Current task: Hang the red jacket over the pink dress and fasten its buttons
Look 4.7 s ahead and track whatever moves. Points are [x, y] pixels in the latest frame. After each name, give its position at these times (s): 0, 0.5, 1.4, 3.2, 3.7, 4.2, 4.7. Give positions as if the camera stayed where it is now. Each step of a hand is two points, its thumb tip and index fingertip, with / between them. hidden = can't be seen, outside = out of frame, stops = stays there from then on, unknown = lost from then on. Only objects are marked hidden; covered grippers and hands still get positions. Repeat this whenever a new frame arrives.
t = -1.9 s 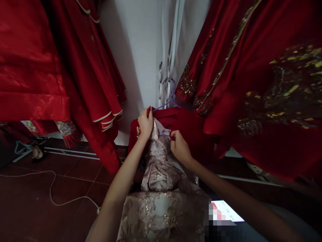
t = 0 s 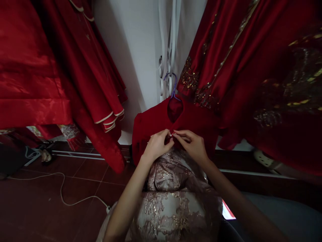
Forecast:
red jacket: [174, 126] [174, 126] [174, 125] hidden [174, 133] stops
right hand: [177, 137]/[175, 133] [176, 139]/[174, 133] [178, 136]/[177, 125] unknown

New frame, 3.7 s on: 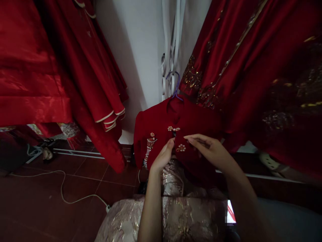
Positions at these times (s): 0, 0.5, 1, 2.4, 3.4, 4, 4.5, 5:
left hand: [174, 141]/[180, 138] [161, 143]/[160, 141] [164, 147]/[165, 145] [156, 140]/[154, 136] [154, 143]/[153, 139] [155, 156]/[151, 144] [155, 155]/[151, 142] [152, 153]/[150, 151]
right hand: [190, 141]/[184, 138] [172, 151]/[168, 147] [168, 150]/[169, 139] [160, 139]/[160, 135] [168, 148]/[168, 148] [168, 153]/[171, 152] stops

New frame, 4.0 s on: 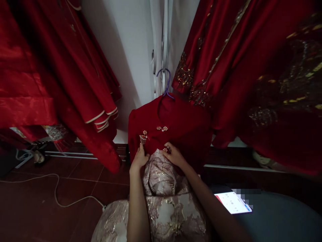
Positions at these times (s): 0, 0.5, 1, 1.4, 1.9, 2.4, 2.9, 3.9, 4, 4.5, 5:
left hand: [148, 155]/[145, 143] [148, 154]/[144, 141] [145, 152]/[143, 150] [141, 153]/[140, 150] [144, 144]/[141, 140] [159, 149]/[156, 147] [157, 148]/[156, 145] [157, 149]/[156, 149] [157, 149]/[156, 149] [148, 155]/[149, 151] [153, 155]/[155, 152]
right hand: [161, 152]/[164, 150] [161, 152]/[164, 150] [162, 151]/[164, 149] [163, 153]/[164, 150] [167, 144]/[167, 142] [163, 143]/[164, 141] [161, 143]/[163, 141] [160, 146]/[160, 143] [160, 146]/[160, 143] [164, 161]/[161, 152] [161, 153]/[161, 148]

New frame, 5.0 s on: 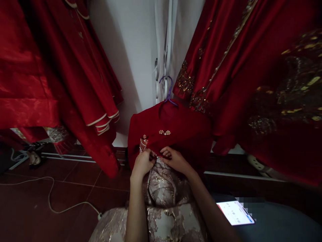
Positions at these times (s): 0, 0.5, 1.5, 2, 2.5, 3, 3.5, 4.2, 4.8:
red jacket: [170, 136] [170, 137] [170, 142] [170, 141] [175, 143] [176, 142] [180, 143] [175, 122] [130, 154]
pink brocade dress: [165, 198] [165, 198] [165, 198] [165, 198] [165, 198] [165, 198] [165, 198] [165, 198] [171, 184]
left hand: [153, 161]/[155, 157] [159, 159]/[158, 158] [149, 143]/[153, 146] [150, 144]/[148, 145] [167, 138]/[168, 134] [168, 135]/[167, 135] [166, 131]/[166, 129] [132, 118]/[133, 114] [131, 144]/[134, 141]
right hand: [162, 159]/[161, 153] [161, 155]/[160, 153] [176, 162]/[175, 164] [173, 166]/[171, 165] [189, 171]/[186, 169] [193, 158]/[190, 156] [170, 117]/[171, 111] [190, 121]/[202, 118] [205, 112]/[204, 120]

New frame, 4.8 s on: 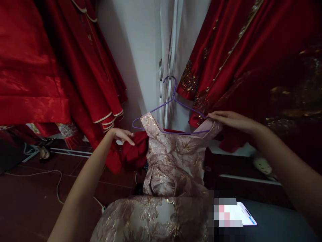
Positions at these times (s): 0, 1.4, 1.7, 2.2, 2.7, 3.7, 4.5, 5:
red jacket: [135, 150] [142, 154] [142, 154] [142, 154] [142, 154] [142, 154] [142, 154] [140, 157]
left hand: [135, 142]/[138, 139] [167, 142]/[170, 139] [167, 143]/[169, 141] [167, 144]/[169, 141] [168, 145]/[170, 142] [137, 133]/[138, 134] [143, 113]/[146, 117] [146, 141]/[146, 142]
right hand: [209, 112]/[208, 120] [229, 138]/[228, 136] [231, 138]/[229, 133] [234, 138]/[229, 133] [222, 123]/[219, 118] [202, 113]/[201, 111] [199, 115]/[197, 114] [201, 114]/[199, 114]

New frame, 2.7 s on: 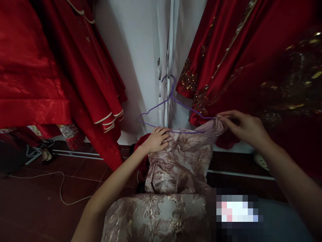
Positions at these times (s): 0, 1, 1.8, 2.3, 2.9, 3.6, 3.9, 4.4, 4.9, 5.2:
red jacket: [140, 151] [140, 151] [140, 151] [141, 155] [142, 156] [142, 155] [142, 155] [138, 134] [140, 139] [152, 139]
left hand: [168, 144]/[170, 141] [137, 132]/[138, 133] [142, 112]/[145, 116] [147, 141]/[147, 142] [146, 142]/[147, 141] unknown
right hand: [220, 120]/[217, 116] [200, 110]/[199, 109] [198, 113]/[196, 112] [200, 112]/[198, 112] [199, 112]/[197, 112] [198, 112]/[197, 112] [198, 112]/[197, 112] [200, 110]/[198, 111] [206, 106]/[204, 107] [201, 110]/[200, 110]

